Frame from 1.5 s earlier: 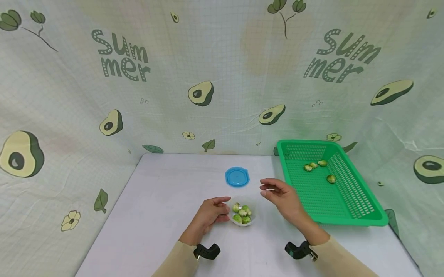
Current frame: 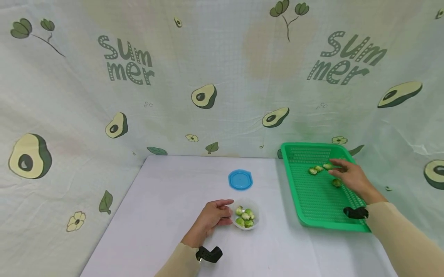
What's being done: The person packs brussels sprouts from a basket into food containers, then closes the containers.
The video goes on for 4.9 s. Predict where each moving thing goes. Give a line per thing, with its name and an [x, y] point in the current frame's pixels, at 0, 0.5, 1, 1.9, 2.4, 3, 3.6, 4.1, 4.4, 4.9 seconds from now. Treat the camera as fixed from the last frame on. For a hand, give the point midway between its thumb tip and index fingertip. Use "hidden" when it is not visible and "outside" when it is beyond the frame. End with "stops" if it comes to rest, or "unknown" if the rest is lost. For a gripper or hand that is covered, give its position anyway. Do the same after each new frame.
green brussels sprout: [336, 183] [336, 183] [330, 184] [321, 188] [322, 188] [318, 186] [317, 176] [318, 170] [317, 168] [310, 168]
right hand: [334, 165] [332, 170] [330, 171] [327, 184] [326, 187] [322, 187] [320, 177] [322, 172] [322, 169] [316, 170]

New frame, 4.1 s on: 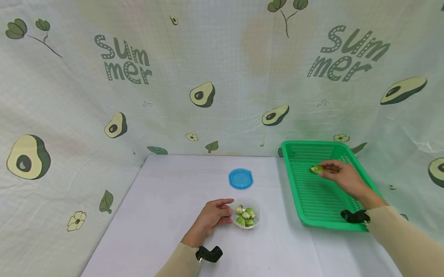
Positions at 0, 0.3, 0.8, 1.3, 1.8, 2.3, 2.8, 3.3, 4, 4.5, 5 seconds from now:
green brussels sprout: [318, 169] [317, 167] [310, 167] [300, 170] [286, 177] [267, 189] [249, 199] [243, 205] [240, 208] [238, 212] [238, 213]
right hand: [323, 170] [323, 168] [317, 169] [306, 172] [290, 179] [270, 192] [251, 202] [244, 207] [243, 210] [241, 212] [243, 208]

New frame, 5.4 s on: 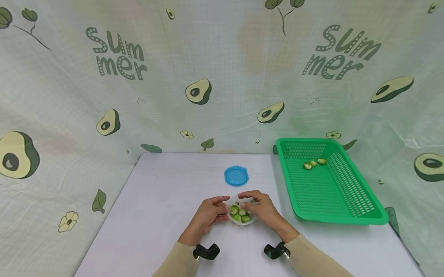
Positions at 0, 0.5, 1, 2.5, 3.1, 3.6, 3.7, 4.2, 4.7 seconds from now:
right hand: [241, 203] [245, 198] [250, 194] [317, 137] [315, 146] [313, 153] [312, 154] [310, 161] [312, 164]

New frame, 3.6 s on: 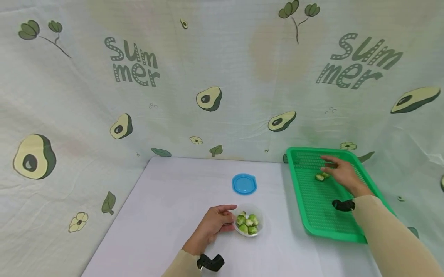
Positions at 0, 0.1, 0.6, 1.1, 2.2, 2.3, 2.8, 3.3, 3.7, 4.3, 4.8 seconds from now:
dark green brussels sprout: [320, 177] [320, 177] [320, 177] [317, 178] [315, 177] [315, 177] [316, 175] [315, 172] stops
right hand: [326, 163] [325, 164] [323, 171] [325, 175] [318, 179] [318, 179] [319, 176] [318, 173] [319, 171] stops

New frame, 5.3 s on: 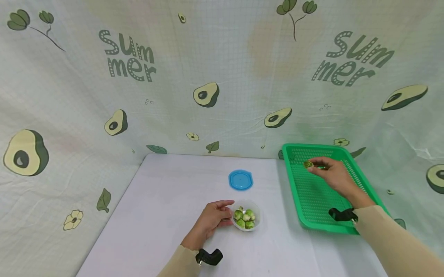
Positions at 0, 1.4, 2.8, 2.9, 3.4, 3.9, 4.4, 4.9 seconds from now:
dark green brussels sprout: [308, 165] [288, 173] [253, 201] [252, 203] [248, 206] [246, 208] stops
right hand: [313, 166] [293, 176] [254, 205] [253, 206] [250, 211] stops

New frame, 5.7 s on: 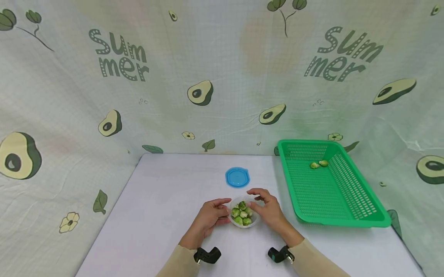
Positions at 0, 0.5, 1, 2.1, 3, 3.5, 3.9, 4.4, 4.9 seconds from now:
right hand: [249, 200] [251, 198] [268, 189] [318, 143] [321, 153] [319, 158] [319, 161] [319, 164] [319, 166]

